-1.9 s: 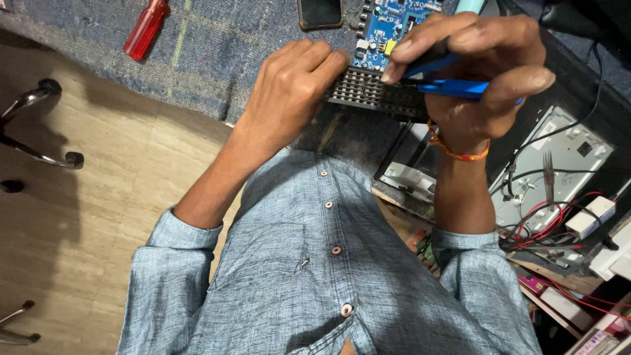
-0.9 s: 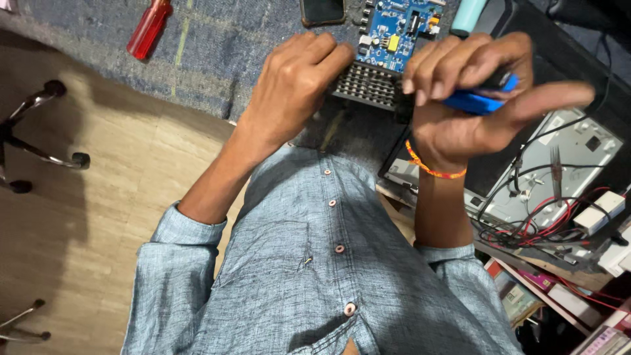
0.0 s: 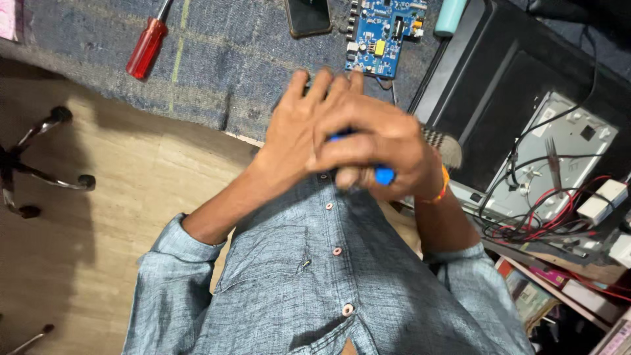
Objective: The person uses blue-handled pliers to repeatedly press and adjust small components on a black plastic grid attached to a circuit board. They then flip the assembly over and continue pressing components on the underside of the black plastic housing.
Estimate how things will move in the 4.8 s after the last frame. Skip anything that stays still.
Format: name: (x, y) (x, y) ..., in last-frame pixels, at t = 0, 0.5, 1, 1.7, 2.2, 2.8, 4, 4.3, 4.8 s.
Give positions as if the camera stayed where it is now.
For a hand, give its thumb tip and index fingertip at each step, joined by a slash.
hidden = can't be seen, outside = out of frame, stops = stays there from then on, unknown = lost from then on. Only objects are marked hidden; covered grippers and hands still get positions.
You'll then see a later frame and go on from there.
blue-handled cutting pliers: (357, 156) (423, 114) (392, 103) (460, 94) (424, 118) (449, 110) (478, 104) (460, 102) (457, 122)
black plastic housing with vent grid: (439, 146) (367, 125) (376, 129) (375, 118) (365, 129) (369, 115) (384, 120) (382, 120) (374, 131)
left hand: (352, 119)/(356, 71) (342, 110)/(349, 96) (348, 125)/(359, 113) (346, 119)/(355, 102) (346, 118)/(354, 100) (343, 113)/(355, 97) (351, 121)/(359, 110) (350, 118)/(363, 104) (349, 116)/(361, 102)
right hand: (370, 165)/(349, 147) (477, 129)/(459, 93) (423, 107)/(358, 125) (510, 101)/(489, 53) (468, 134)/(392, 103) (534, 113)/(473, 95) (592, 118)/(519, 57) (551, 107)/(455, 67) (484, 142)/(400, 119)

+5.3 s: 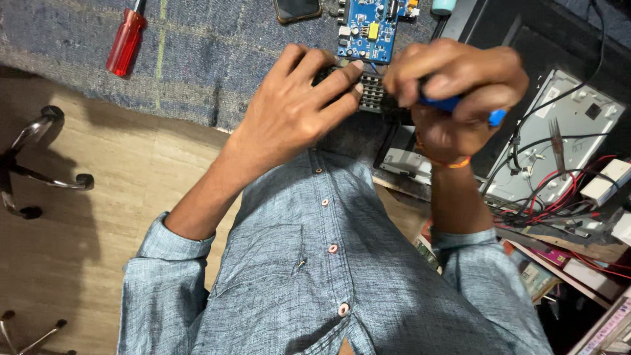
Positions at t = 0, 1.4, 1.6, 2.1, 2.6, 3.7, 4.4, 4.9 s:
blue-handled cutting pliers: (444, 103) (497, 109) (481, 106) (472, 124) (488, 114) (399, 176) (504, 91) (458, 115)
black plastic housing with vent grid: (368, 105) (378, 115) (378, 115) (375, 110) (382, 110) (382, 108) (361, 123) (355, 120)
left hand: (340, 104)/(344, 90) (345, 119)/(359, 100) (347, 120)/(356, 101) (349, 114)/(358, 98) (351, 110)/(361, 95) (364, 127)/(377, 110) (319, 124)/(325, 117) (319, 120)/(322, 114)
right hand: (488, 106)/(452, 77) (614, 135)/(564, 79) (583, 126)/(514, 75) (494, 147)/(428, 124) (604, 122)/(515, 98) (358, 186)/(360, 163) (554, 92)/(564, 37) (498, 132)/(465, 83)

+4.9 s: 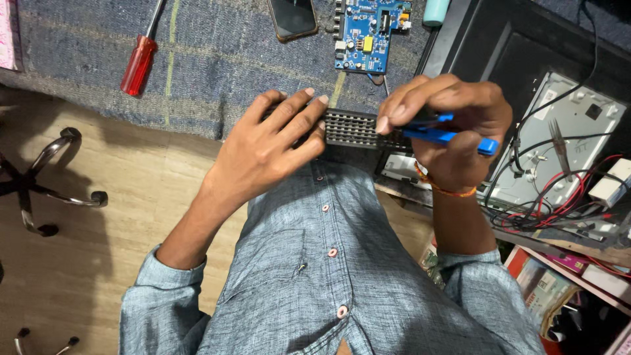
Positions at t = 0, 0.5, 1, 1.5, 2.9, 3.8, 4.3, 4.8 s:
blue-handled cutting pliers: (434, 130) (423, 141) (395, 137) (433, 122) (422, 136) (485, 96) (443, 114) (427, 129)
black plastic housing with vent grid: (345, 135) (340, 134) (339, 128) (343, 126) (341, 125) (346, 125) (343, 125) (341, 121)
left hand: (312, 137)/(314, 130) (312, 140)/(315, 130) (314, 133)/(315, 124) (318, 130)/(314, 120) (315, 129)/(315, 120) (317, 126)/(316, 119) stops
right hand: (470, 145)/(438, 101) (431, 147)/(378, 125) (406, 150)/(361, 140) (466, 104)/(427, 113) (445, 156)/(392, 133) (603, 107)/(524, 61) (559, 138)/(438, 91) (437, 144)/(393, 132)

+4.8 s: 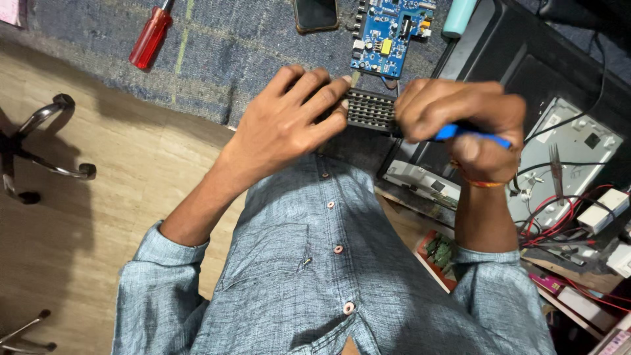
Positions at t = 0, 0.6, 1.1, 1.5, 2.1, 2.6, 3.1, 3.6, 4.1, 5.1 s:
blue-handled cutting pliers: (458, 133) (479, 99) (533, 169) (512, 141) (483, 104) (462, 76) (466, 115) (457, 130) (448, 99) (442, 102)
black plastic housing with vent grid: (360, 116) (362, 118) (446, 162) (393, 182) (375, 153) (370, 124) (353, 121) (351, 129) (351, 123) (352, 117)
left hand: (335, 116)/(336, 108) (336, 119)/(337, 110) (411, 145)/(438, 137) (446, 152)/(460, 135) (408, 108)/(426, 95) (344, 128)/(347, 115) (322, 126)/(327, 104) (322, 130)/(328, 108) (324, 125)/(329, 106) (330, 112)/(333, 100)
right hand: (471, 149)/(418, 133) (591, 99)/(523, 81) (554, 61)/(492, 28) (502, 13)/outside outside (546, 51)/(502, 21) (555, 143)/(528, 67) (536, 172)/(518, 77) (507, 105)/(505, 15) (500, 159)/(512, 23)

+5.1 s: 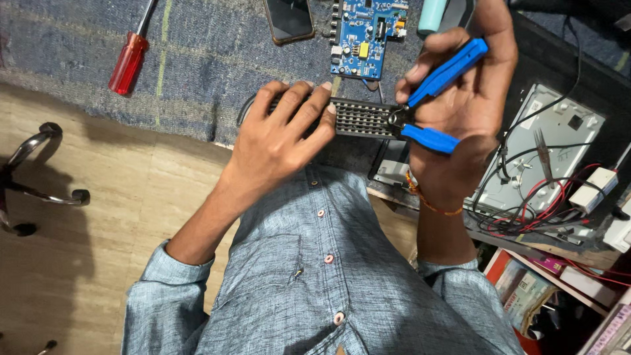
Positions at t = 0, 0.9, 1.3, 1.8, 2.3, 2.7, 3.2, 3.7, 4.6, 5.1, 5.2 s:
blue-handled cutting pliers: (429, 106) (431, 118) (434, 67) (409, 59) (495, 51) (458, 126) (444, 126) (421, 99) (405, 123) (401, 149) (400, 146)
black plastic housing with vent grid: (345, 124) (352, 119) (349, 119) (350, 122) (354, 130) (349, 131) (350, 130) (351, 127) (353, 141) stops
left hand: (323, 121)/(325, 110) (326, 112)/(326, 106) (326, 115)/(327, 107) (325, 110)/(330, 111) (331, 125)/(331, 123) (329, 128)/(330, 125) (329, 125)/(330, 122) (328, 126)/(332, 118) (309, 148)/(340, 133) (308, 153)/(338, 137) (309, 147)/(338, 131)
right hand: (487, 160)/(488, 26) (478, 127)/(472, 65) (486, 8)/(467, 17) outside/(406, 18) (590, 27)/(516, 19) (551, 201)/(518, 73) (504, 227)/(522, 44) (476, 147)/(462, 21) (373, 149)/(368, 115) (371, 145)/(377, 120) (370, 141)/(377, 115)

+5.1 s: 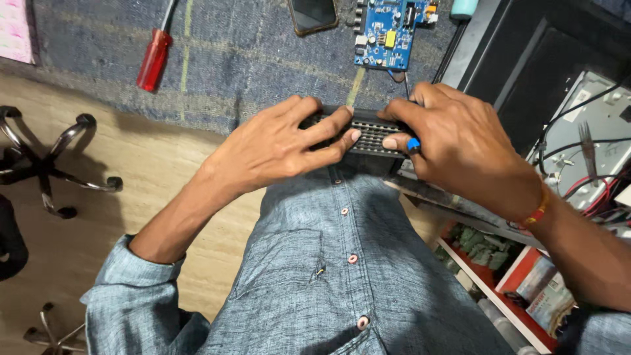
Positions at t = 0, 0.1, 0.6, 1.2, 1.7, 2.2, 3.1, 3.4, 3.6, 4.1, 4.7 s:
blue-handled cutting pliers: (413, 144) (413, 141) (409, 89) outside outside (428, 1) (423, 3) (424, 4) outside (494, 15) (384, 219)
black plastic housing with vent grid: (365, 141) (363, 141) (358, 104) (349, 97) (360, 116) (355, 117) (360, 114) (360, 115) (348, 127) (348, 109) (327, 54)
left hand: (318, 150)/(347, 133) (318, 144)/(347, 127) (325, 78)/(331, 51) outside (340, 8)/(317, 13) (333, 3)/(324, 3) (331, 5)/(324, 3) (332, 5)/(326, 3) outside (306, 8)/outside (220, 32)/(227, 45)
right hand: (382, 141)/(388, 115) (380, 137)/(389, 110) (394, 85)/(388, 67) (373, 10)/outside (377, 26)/(377, 23) (397, 33)/(392, 17) (394, 28)/(391, 28) (396, 30)/(389, 28) (405, 22)/(404, 11) (439, 23)/outside (421, 206)/(397, 174)

